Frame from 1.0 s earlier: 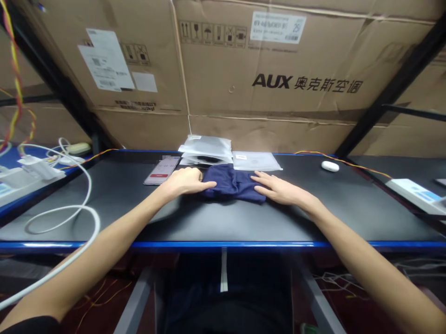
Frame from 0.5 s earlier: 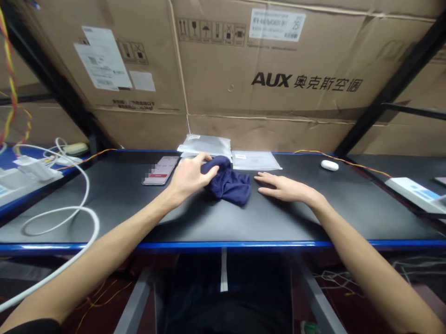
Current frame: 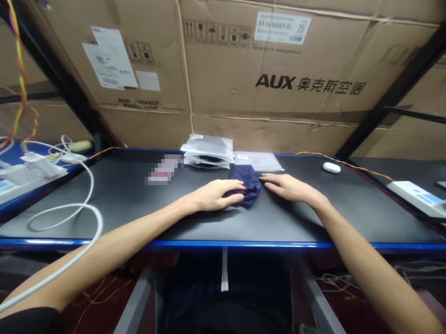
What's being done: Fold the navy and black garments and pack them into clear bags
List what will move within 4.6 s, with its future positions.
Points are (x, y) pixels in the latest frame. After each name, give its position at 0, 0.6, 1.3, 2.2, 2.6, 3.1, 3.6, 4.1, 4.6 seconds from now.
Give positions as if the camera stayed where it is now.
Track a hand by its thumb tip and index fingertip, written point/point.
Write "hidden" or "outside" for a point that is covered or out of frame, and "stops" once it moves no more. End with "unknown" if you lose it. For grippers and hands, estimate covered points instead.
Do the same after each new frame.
navy garment: (245, 184) (247, 191) (255, 193) (257, 199) (256, 197) (251, 198) (248, 196) (243, 186) (243, 184)
frosted clear plastic bag: (258, 161) (258, 161) (258, 164) (242, 171) (242, 170) (242, 170) (244, 172) (244, 169) (247, 171)
left hand: (243, 198)/(247, 191) (227, 183)/(237, 172) (234, 185)/(243, 175) (233, 185)/(233, 187) (228, 184)/(231, 184) (231, 186)/(235, 184) (228, 186)/(234, 181) (226, 181)/(226, 180) (229, 186)/(230, 186)
right hand: (265, 185)/(256, 179) (254, 196)/(252, 192) (262, 205)/(253, 186) (267, 220)/(250, 193) (269, 205)/(250, 195) (265, 203)/(246, 194) (255, 205)/(241, 192) (250, 191)/(240, 188) (249, 187)/(247, 178)

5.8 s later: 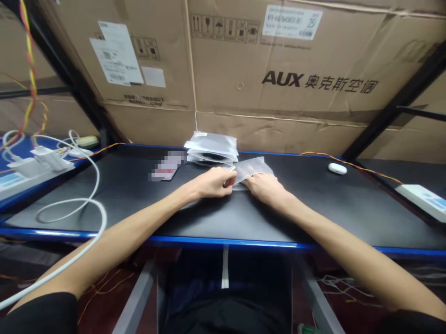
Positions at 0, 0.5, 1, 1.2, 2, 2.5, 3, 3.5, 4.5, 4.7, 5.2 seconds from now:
frosted clear plastic bag: (251, 170) (250, 170) (244, 175) (243, 178) (237, 174) (237, 173) (247, 175) (243, 175) (218, 143) (217, 139) (216, 136)
left hand: (227, 188)/(230, 188) (226, 188)/(227, 189) (214, 182)/(218, 183) (210, 179)/(220, 179) (252, 194)/(248, 190) (249, 192)/(246, 193) (224, 184)/(228, 184) (210, 180)/(214, 180) (204, 148)/(216, 136) (216, 151)/(216, 139) (216, 153)/(214, 137)
right hand: (245, 181)/(241, 179) (250, 182)/(241, 177) (263, 181)/(256, 180) (271, 192)/(260, 182) (258, 194)/(251, 190) (259, 194)/(249, 190) (271, 187)/(260, 185) (272, 188)/(261, 185) (261, 192)/(256, 195) stops

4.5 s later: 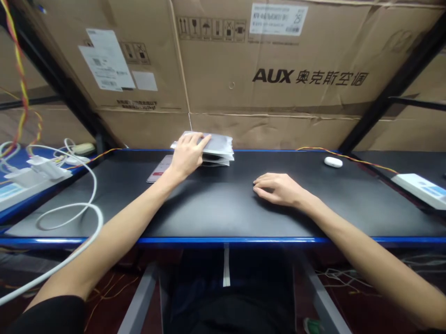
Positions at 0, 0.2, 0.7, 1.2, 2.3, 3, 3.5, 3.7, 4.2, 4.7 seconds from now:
frosted clear plastic bag: (211, 143) (211, 139) (209, 136) stops
left hand: (199, 149)/(210, 136) (211, 151)/(210, 140) (211, 153)/(209, 138) (216, 156)/(216, 141) (234, 197)/(233, 177) (234, 197)/(233, 176) unknown
right hand: (257, 190)/(253, 192) (256, 191)/(252, 193) (255, 191)/(252, 193) (249, 195)/(242, 187) unknown

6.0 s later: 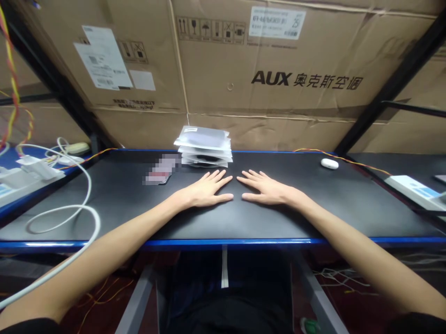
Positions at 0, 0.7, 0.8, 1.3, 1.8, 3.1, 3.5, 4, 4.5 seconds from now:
frosted clear plastic bag: (204, 136) (204, 136) (204, 136) (204, 136) (204, 136) (243, 182) (244, 179) (240, 179) (243, 178)
right hand: (243, 199)/(238, 178) (243, 199)/(237, 178) (243, 199)/(237, 178) (243, 199)/(237, 178) (242, 199)/(237, 179) (265, 180)/(258, 172) (269, 172)/(263, 165) (248, 186)/(241, 177) (226, 198)/(223, 194)

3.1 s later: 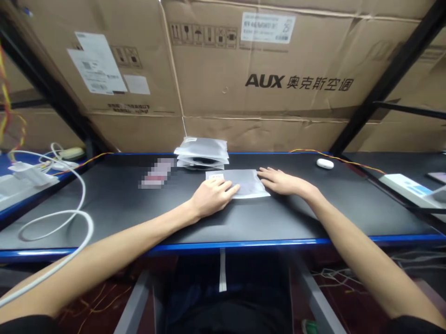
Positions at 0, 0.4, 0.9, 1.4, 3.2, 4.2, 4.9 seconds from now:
navy garment: hidden hidden hidden hidden hidden (235, 192) (233, 213)
frosted clear plastic bag: (238, 184) (240, 181) (235, 181) (239, 180) (226, 179) (229, 181) (234, 177)
left hand: (231, 194)/(237, 187) (199, 192)/(224, 181) (210, 192)/(214, 191) (213, 193)/(212, 193) (223, 206)/(235, 203) (225, 196)/(233, 192) (220, 214)/(228, 213)
right hand: (260, 181)/(254, 173) (265, 173)/(259, 167) (244, 188)/(236, 179) (222, 201)/(219, 197) (258, 192)/(259, 196) (256, 195)/(257, 198) (267, 188)/(269, 193)

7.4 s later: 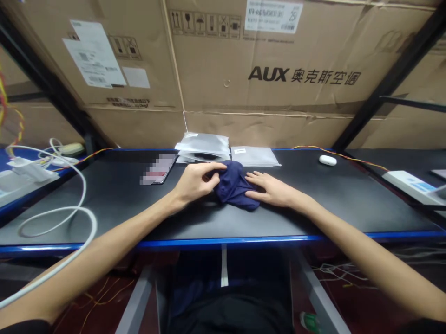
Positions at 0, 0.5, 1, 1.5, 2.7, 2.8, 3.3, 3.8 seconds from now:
navy garment: (236, 186) (238, 186) (239, 186) (233, 186) (232, 194) (232, 198) stops
left hand: (218, 175)/(225, 169) (220, 182)/(217, 179) (225, 181)/(222, 181) (186, 183)/(186, 187) (192, 219)/(195, 219) (191, 224)/(195, 224) (211, 184)/(219, 177) (215, 165)/(215, 167)
right hand: (245, 195)/(242, 178) (256, 191)/(250, 177) (252, 197)/(245, 180) (263, 198)/(254, 180) (283, 211)/(277, 208) (285, 216)/(275, 215) (270, 190)/(265, 180) (266, 169)/(266, 172)

